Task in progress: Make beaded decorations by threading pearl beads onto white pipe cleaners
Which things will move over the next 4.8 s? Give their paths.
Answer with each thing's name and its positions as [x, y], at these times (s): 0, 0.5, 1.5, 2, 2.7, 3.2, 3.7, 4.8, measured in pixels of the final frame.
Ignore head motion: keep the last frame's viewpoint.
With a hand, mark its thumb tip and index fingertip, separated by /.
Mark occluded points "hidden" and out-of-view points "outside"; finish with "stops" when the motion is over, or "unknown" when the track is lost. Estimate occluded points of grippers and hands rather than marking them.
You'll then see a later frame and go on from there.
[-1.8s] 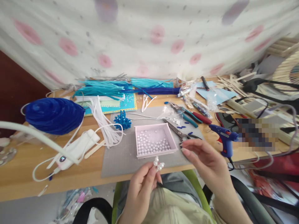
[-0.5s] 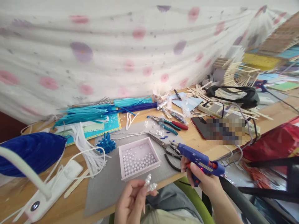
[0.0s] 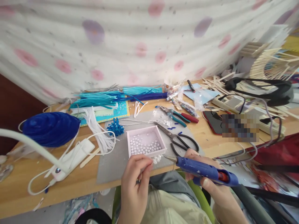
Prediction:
white pipe cleaners with pearl beads: [156, 161] [156, 161] [156, 162] [155, 163] [137, 158] [138, 158] [137, 165] [144, 164]
blue hot glue gun: [205, 171] [202, 172] [200, 173] [202, 173] [215, 131] [214, 129] [211, 130] [211, 130]
left hand: [148, 165]/[154, 165] [148, 166]/[154, 166] [147, 166]/[153, 168] [146, 166]/[152, 168] [133, 161]/[134, 162] [134, 161]/[134, 162] [132, 169]/[133, 170] [140, 164]/[143, 166]
right hand: [202, 181]/[186, 181] [198, 180]/[192, 186] [195, 181]/[186, 182] [198, 181]/[184, 163] [204, 131]/[209, 139] [205, 129]/[212, 136] [157, 134]/[151, 136] [146, 137]/[148, 139]

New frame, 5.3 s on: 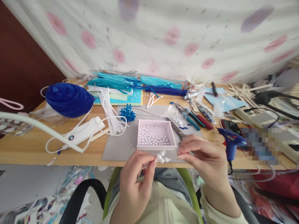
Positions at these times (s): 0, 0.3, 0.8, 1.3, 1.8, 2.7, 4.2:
white pipe cleaners with pearl beads: [161, 158] [165, 165] [167, 167] [167, 167] [165, 167] [159, 163] [164, 167]
white pearl bead: [179, 155] [174, 164] [175, 164] [174, 164] [170, 165] [163, 154] [168, 158]
left hand: [152, 162]/[158, 164] [152, 169]/[161, 170] [154, 170]/[164, 170] [154, 171]/[164, 171] [153, 170]/[162, 169] [151, 161]/[154, 165] [160, 165]/[159, 169]
right hand: [176, 155]/[179, 155] [172, 165]/[175, 162] [173, 165]/[175, 162] [171, 166]/[173, 164] [174, 160]/[173, 161] [184, 144]/[178, 144] [196, 128]/[192, 136]

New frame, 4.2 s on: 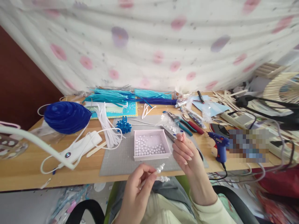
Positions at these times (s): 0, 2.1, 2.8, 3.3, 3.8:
white pipe cleaners with pearl beads: [160, 174] [165, 187] [151, 168] [156, 165] [166, 175]
white pearl bead: [163, 165] [169, 176] [162, 165] [157, 158] [168, 166]
left hand: [155, 172]/[156, 177] [162, 184]/[160, 184] [150, 166]/[148, 168] [152, 162]/[153, 165] [159, 171]/[160, 176]
right hand: [182, 134]/[181, 141] [188, 153]/[180, 160] unknown

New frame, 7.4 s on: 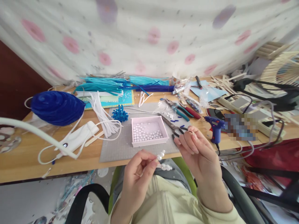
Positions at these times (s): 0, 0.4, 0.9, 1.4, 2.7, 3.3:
white pipe cleaners with pearl beads: [161, 161] [153, 156] [157, 143] [139, 139] [184, 141] [176, 150]
white pearl bead: [164, 152] [154, 146] [155, 132] [132, 125] [187, 130] [173, 139]
left hand: [155, 158]/[156, 162] [148, 152]/[150, 156] [172, 143]/[168, 139] [152, 132]/[148, 143] [201, 143]/[192, 153] [172, 147]/[176, 159]
right hand: [191, 133]/[189, 131] [193, 131]/[194, 138] [184, 140]/[172, 144] [198, 140]/[187, 134] [232, 156]/[227, 155] [176, 156]/[176, 147]

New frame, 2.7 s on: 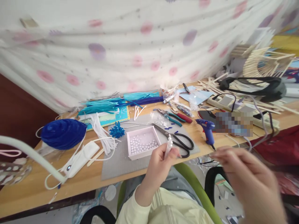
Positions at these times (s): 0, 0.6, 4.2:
white pipe cleaners with pearl beads: [169, 147] [162, 156] [137, 158]
white pearl bead: [170, 136] [159, 146] [133, 150]
left hand: [180, 146]/[179, 157] [157, 154]/[164, 166] [139, 155]/[145, 164]
right hand: [212, 154]/[210, 154] [161, 162]/[162, 154] unknown

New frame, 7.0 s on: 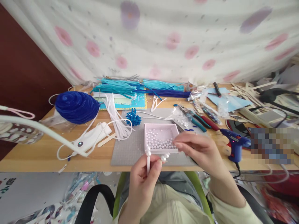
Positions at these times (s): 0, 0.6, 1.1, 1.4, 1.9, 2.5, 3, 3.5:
white pipe cleaners with pearl beads: [154, 159] [169, 172] [167, 172] [164, 168] [164, 170] [163, 169] [155, 163] [153, 164]
white pearl bead: [148, 149] [161, 159] [160, 158] [157, 155] [158, 156] [157, 156] [149, 153] [148, 154]
white pearl bead: [174, 144] [193, 171] [188, 170] [182, 166] [180, 168] [179, 167] [168, 156] [167, 157]
left hand: [159, 158]/[162, 165] [176, 172]/[174, 181] [173, 171]/[172, 181] [171, 168]/[172, 176] [172, 170]/[172, 177] [169, 169]/[169, 178] [164, 162]/[165, 167] [164, 163]/[162, 166]
right hand: [173, 142]/[172, 146] [193, 173]/[189, 168] [188, 171]/[183, 165] [224, 172]/[188, 156] [229, 183]/[186, 166] [227, 183]/[186, 168] [229, 175]/[191, 165] [217, 170]/[187, 166]

